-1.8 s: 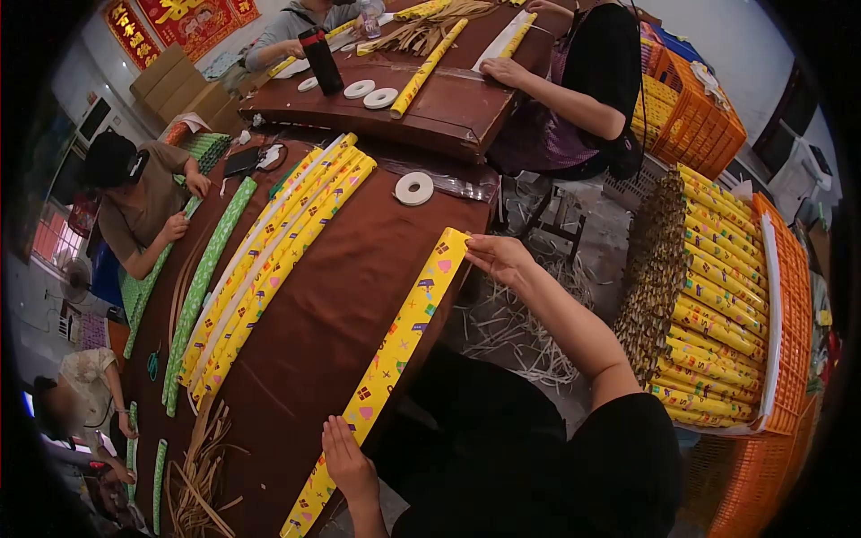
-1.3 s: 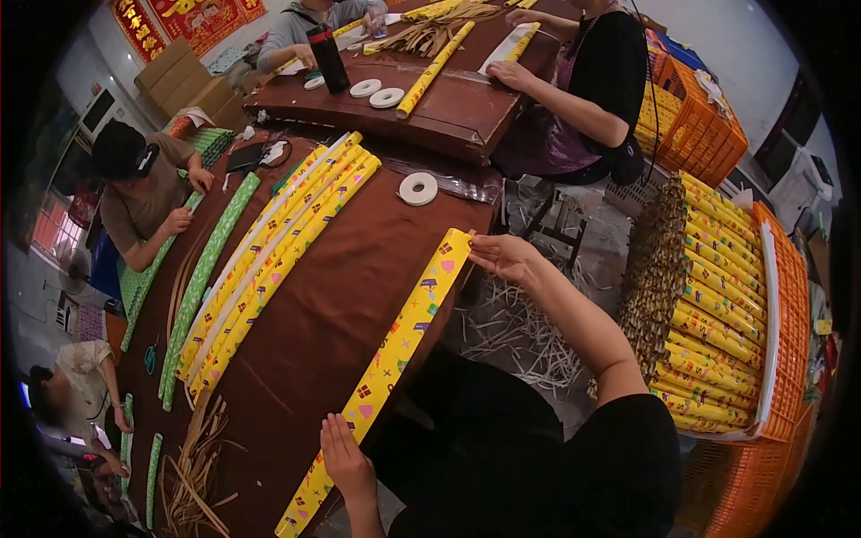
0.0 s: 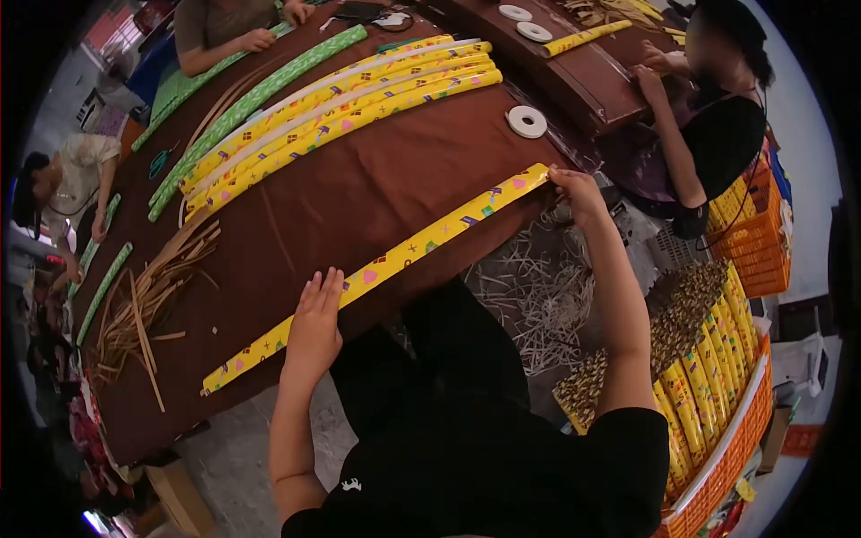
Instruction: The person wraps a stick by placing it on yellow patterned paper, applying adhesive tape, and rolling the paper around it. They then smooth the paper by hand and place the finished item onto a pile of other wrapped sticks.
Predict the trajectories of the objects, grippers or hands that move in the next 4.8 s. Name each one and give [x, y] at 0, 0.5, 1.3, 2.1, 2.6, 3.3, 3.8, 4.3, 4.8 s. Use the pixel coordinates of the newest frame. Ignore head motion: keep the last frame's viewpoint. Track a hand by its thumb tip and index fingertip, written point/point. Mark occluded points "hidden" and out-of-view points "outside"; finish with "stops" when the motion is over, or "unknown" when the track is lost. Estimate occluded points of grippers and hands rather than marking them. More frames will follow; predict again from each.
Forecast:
left hand: [324, 317]/[339, 273] [325, 307]/[334, 267] [346, 286]/[321, 254] stops
right hand: [550, 168]/[547, 171] [543, 167]/[544, 173] [542, 165]/[543, 171] [364, 316]/[346, 269] [415, 284]/[404, 233] [507, 201]/[512, 170] [488, 200]/[494, 175] stops

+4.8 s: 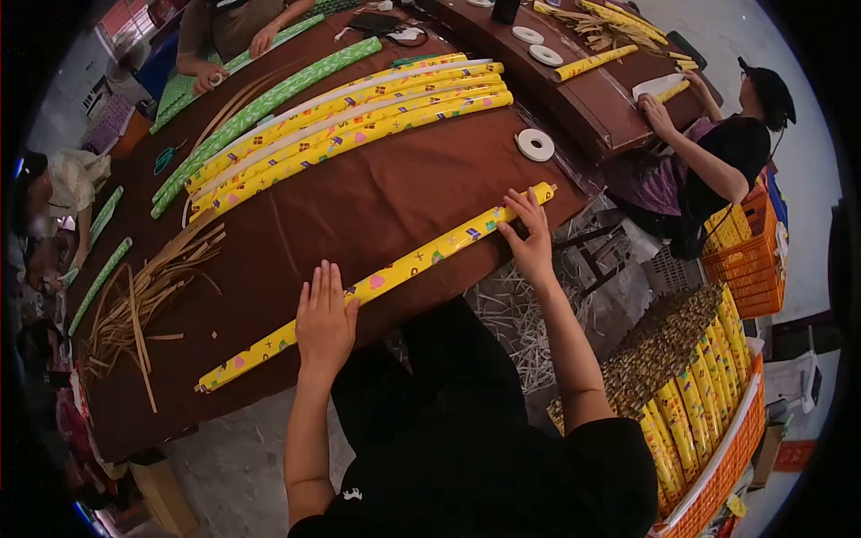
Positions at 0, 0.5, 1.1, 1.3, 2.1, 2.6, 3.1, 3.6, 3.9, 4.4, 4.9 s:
stick wrapped in yellow patterned paper: [387, 278] [384, 279] [385, 274] [384, 275] [381, 277] [374, 277] [385, 270] [396, 268] [401, 267] [401, 265] hidden
right hand: [497, 226]/[502, 198] [397, 305]/[388, 258] [371, 338]/[355, 287] [385, 334]/[370, 284] [381, 274]/[399, 231] [405, 277]/[404, 237] [412, 289]/[419, 234] [543, 205]/[571, 182] [522, 204]/[557, 188] [520, 207]/[554, 188] [555, 183]/[574, 179]

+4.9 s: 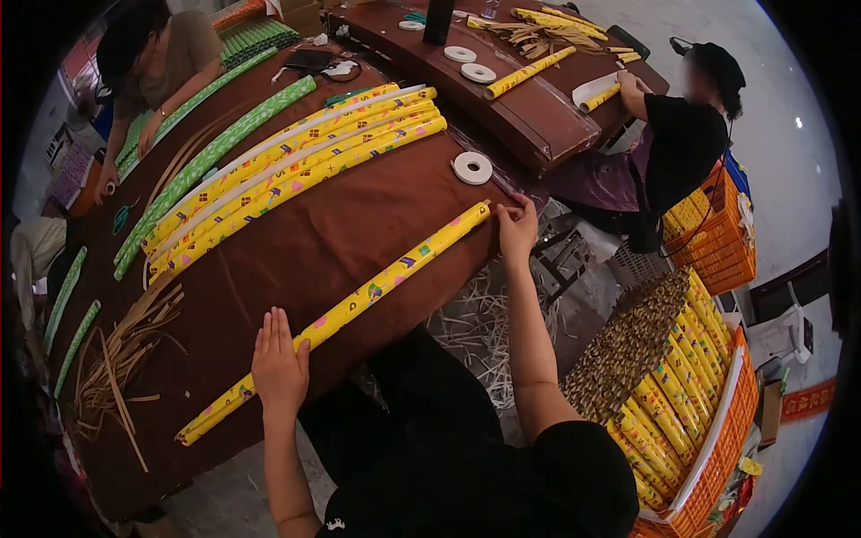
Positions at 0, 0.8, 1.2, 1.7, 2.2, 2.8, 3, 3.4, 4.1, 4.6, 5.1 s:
stick wrapped in yellow patterned paper: hidden hidden [346, 313] [345, 315] [290, 358] [285, 373] [297, 374] [298, 374] [299, 371] [310, 360] [316, 355]
right hand: [496, 204]/[516, 197] [486, 225]/[512, 195] [362, 302]/[380, 249] [379, 290]/[383, 266] [332, 342]/[314, 321] [341, 341]/[325, 318] [267, 418]/[245, 402] [230, 439]/[218, 432] [236, 443]/[222, 432] [246, 452]/[225, 434] [301, 410]/[277, 373]

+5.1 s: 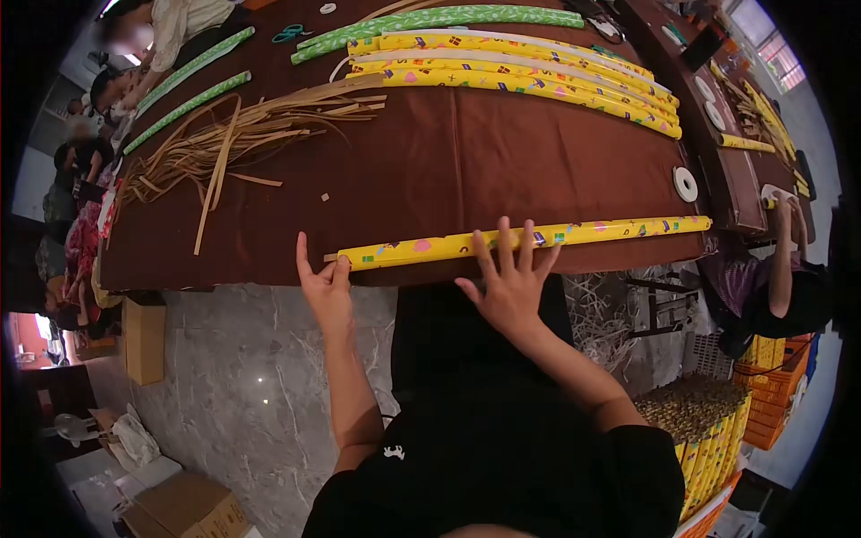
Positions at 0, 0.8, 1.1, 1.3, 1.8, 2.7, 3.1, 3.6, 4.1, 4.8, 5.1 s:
stick wrapped in yellow patterned paper: [525, 238] [538, 236] [538, 236] [538, 235] [539, 235] [541, 236] [551, 233] [565, 232] [569, 230] stops
left hand: [344, 256]/[303, 235] [343, 256]/[305, 235] [343, 255]/[308, 234] [343, 255]/[307, 234] [343, 254]/[312, 234] [341, 253]/[314, 232] [339, 251]/[314, 229] [298, 254]/[281, 235] stops
right hand: [459, 280]/[475, 231] [524, 241]/[543, 207] [512, 243]/[534, 206] [516, 246]/[535, 207] [444, 285]/[449, 236] [660, 239]/[680, 215] [656, 241]/[670, 202] [680, 237]/[699, 218] [659, 224]/[681, 201] [674, 231]/[682, 212] [676, 235]/[687, 213]

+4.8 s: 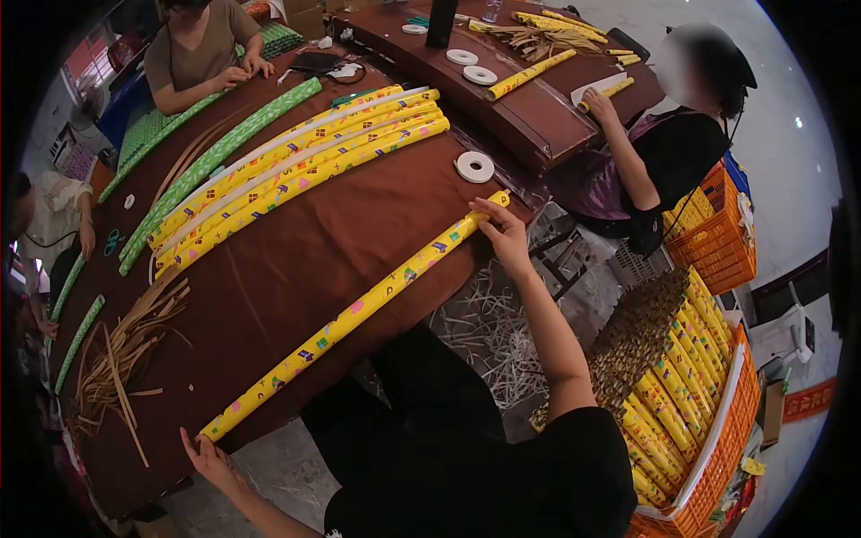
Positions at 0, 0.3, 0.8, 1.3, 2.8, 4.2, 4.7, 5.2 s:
stick wrapped in yellow patterned paper: [363, 308] [365, 306] [366, 308] [283, 384] [270, 366] [539, 91] [549, 83] [544, 73]
left hand: [199, 436]/[181, 429] [196, 435]/[179, 429] [199, 436]/[181, 429] [174, 421]/[132, 424] [118, 411]/[121, 379] [363, 301]/[359, 279] stops
right hand: [478, 224]/[474, 201] [483, 225]/[480, 198] [402, 304]/[395, 264] [457, 311]/[462, 291] [460, 304]/[465, 271] [505, 104]/[525, 104] [506, 125]/[519, 110] [514, 111]/[515, 101]

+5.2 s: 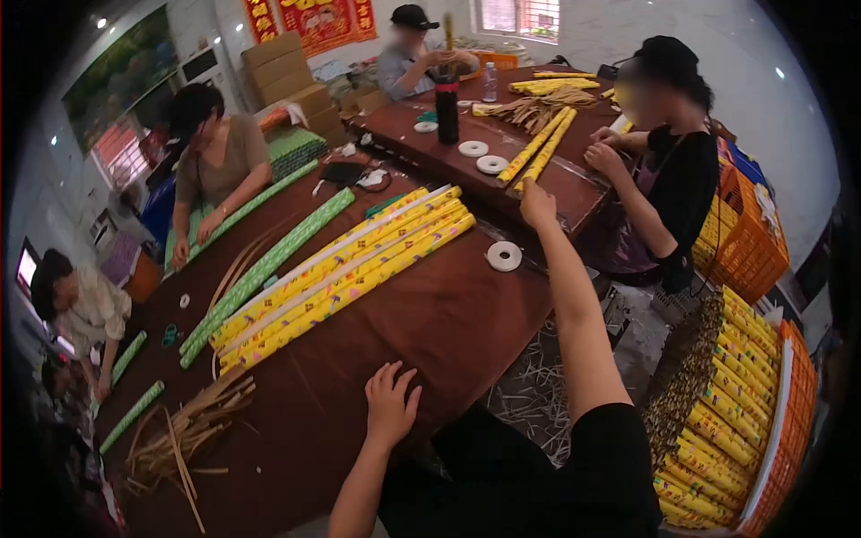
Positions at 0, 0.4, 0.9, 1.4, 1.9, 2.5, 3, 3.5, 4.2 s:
curled sheet of yellow patterned paper: [350, 292] [350, 292] [350, 292] [359, 278] [381, 326] [406, 380] [403, 405] [413, 401] [400, 423]
left hand: [417, 389]/[412, 371] [415, 390]/[409, 372] [409, 386]/[405, 370] [396, 387]/[395, 370] [330, 367]/[322, 341] [358, 431]/[343, 417] [332, 460]/[319, 444] [341, 475]/[329, 462] [355, 476]/[340, 468]
right hand: [528, 194]/[527, 184] [516, 192]/[526, 170] [387, 276]/[380, 265] [394, 268]/[381, 252] [434, 322]/[420, 305] [481, 363]/[462, 346] [466, 419]/[465, 386] [453, 383]/[451, 376] [474, 396]/[451, 384]

